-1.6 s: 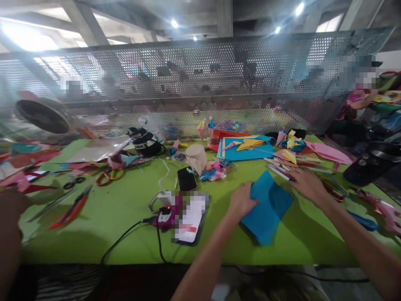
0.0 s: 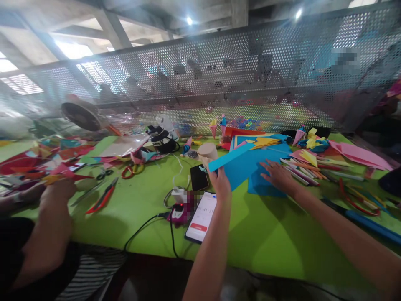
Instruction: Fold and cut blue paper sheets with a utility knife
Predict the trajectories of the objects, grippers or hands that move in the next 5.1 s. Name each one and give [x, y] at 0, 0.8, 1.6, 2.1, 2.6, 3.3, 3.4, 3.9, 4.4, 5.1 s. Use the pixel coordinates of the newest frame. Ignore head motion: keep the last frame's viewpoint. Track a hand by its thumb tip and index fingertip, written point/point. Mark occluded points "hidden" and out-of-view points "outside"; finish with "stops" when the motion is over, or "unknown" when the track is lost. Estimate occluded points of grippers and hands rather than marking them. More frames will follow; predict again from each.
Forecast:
blue paper sheet: [237, 165] [224, 164] [242, 162] [269, 193] [291, 230] [289, 234] [289, 230] [283, 221] stops
blue paper sheet: [266, 181] [268, 180] [272, 176] stops
left hand: [221, 161]/[215, 157] [209, 159]/[203, 157] [228, 166]/[225, 162] [260, 201]/[254, 191] [302, 286]/[309, 268] [286, 269]/[285, 237] [285, 270]/[285, 241] [273, 232]/[270, 237] [268, 234]/[270, 241] [268, 231]/[269, 238]
right hand: [262, 174]/[261, 164] [258, 173]/[258, 164] [271, 170]/[268, 155] [297, 215]/[277, 204] [318, 243]/[295, 233] [328, 251]/[305, 240] [329, 246]/[310, 237] [323, 233]/[315, 223] [326, 238]/[311, 224] [324, 242]/[310, 226]

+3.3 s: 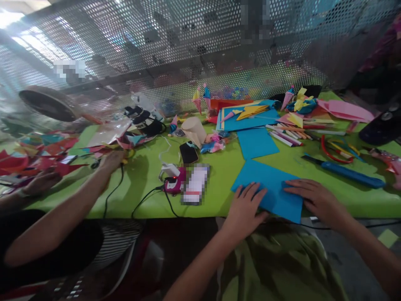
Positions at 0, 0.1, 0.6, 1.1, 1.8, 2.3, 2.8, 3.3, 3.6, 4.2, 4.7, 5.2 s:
blue paper sheet: [271, 188] [271, 185] [266, 179] [265, 179] [265, 178] [264, 179] [264, 179] [258, 178] [261, 176] stops
left hand: [267, 213]/[266, 190] [266, 214]/[266, 193] [257, 188]/[254, 193] [253, 190]/[253, 195] [253, 188]/[252, 193] [251, 189]/[252, 194] [252, 190]/[255, 185] [262, 199]/[281, 188] [270, 199]/[282, 187] [271, 201]/[281, 187] [272, 203]/[281, 186] [279, 209]/[283, 187]
right hand: [302, 196]/[284, 191] [303, 192]/[288, 188] [299, 183]/[294, 176] [302, 186]/[290, 177] [300, 190]/[290, 180] [301, 191]/[290, 178] [300, 192]/[289, 179] [299, 190]/[290, 179] [308, 191]/[298, 179] [308, 193]/[299, 181] [308, 191]/[298, 180] [308, 190]/[300, 176]

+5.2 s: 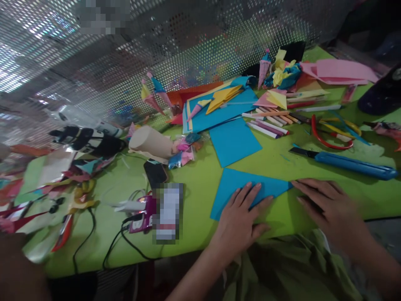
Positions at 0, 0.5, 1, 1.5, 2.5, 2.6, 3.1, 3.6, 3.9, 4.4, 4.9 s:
blue paper sheet: [246, 187] [246, 187] [248, 188] [244, 192] [245, 192] [245, 193] [235, 204] [239, 200] [239, 202] [238, 171] [250, 169]
left hand: [270, 227]/[272, 197] [272, 228]/[271, 198] [258, 232]/[259, 202] [239, 245]/[241, 216] [249, 257]/[243, 221] [250, 254]/[244, 221] [229, 243]/[229, 235] [226, 214]/[208, 185] [221, 216]/[217, 183] [197, 177]/[203, 162] [220, 170]/[224, 170]
right hand: [302, 197]/[290, 181] [286, 219]/[271, 202] [293, 213]/[281, 194] [288, 215]/[276, 198] [306, 196]/[296, 180] [300, 193]/[293, 179] [256, 198]/[253, 181] [256, 201]/[252, 188] [254, 198]/[250, 172] [250, 169]/[254, 161] [255, 158]/[255, 149]

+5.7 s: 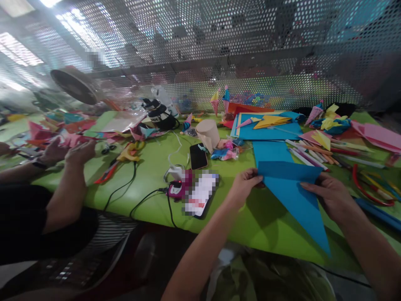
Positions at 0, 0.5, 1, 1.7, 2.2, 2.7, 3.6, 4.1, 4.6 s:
blue paper sheet: [294, 191] [298, 199] [299, 195] [286, 206] [299, 197] [298, 217] [293, 224] [291, 224] [290, 217]
left hand: [267, 177]/[265, 176] [262, 179]/[264, 176] [263, 176]/[263, 174] [266, 177]/[268, 165] [280, 197]/[283, 178] [288, 249]/[289, 210] [270, 243]/[283, 221] [264, 231]/[279, 222] [265, 227]/[274, 225]
right hand: [300, 182]/[297, 175] [308, 184]/[305, 180] [304, 184]/[301, 178] [297, 181]/[290, 177] [303, 201]/[305, 196] [328, 233]/[328, 208] [335, 249]/[314, 237] [331, 240]/[313, 230] [329, 241]/[314, 231]

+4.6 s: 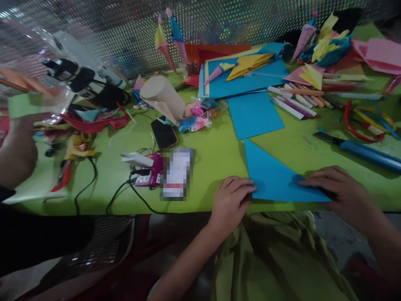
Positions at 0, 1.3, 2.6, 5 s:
blue paper sheet: [274, 177] [273, 167] [272, 166] [278, 179]
left hand: [249, 192]/[258, 189] [257, 179]/[264, 174] [268, 211]/[268, 183] [271, 195]/[279, 192]
right hand: [313, 190]/[299, 184] [301, 175]/[300, 159] [303, 201]/[291, 184] unknown

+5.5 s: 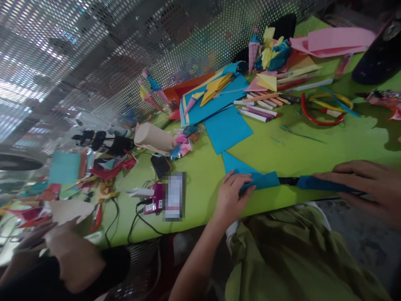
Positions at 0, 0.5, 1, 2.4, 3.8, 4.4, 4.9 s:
blue utility knife: [320, 184] [321, 185] [320, 186] [307, 198] [293, 200] [282, 208] [277, 209]
blue paper sheet: [249, 174] [255, 175] [247, 173] [252, 174] [258, 173] stops
left hand: [253, 185]/[253, 184] [251, 179]/[252, 168] [269, 196]/[278, 178] [265, 188]/[272, 172] [258, 184]/[266, 167] [254, 182]/[264, 168] [254, 185]/[263, 168]
right hand: [340, 192]/[317, 176] [340, 193]/[316, 177] [341, 194]/[317, 178] [325, 205]/[305, 186] [312, 207]/[293, 189] [300, 212]/[282, 195] [295, 215]/[279, 198]

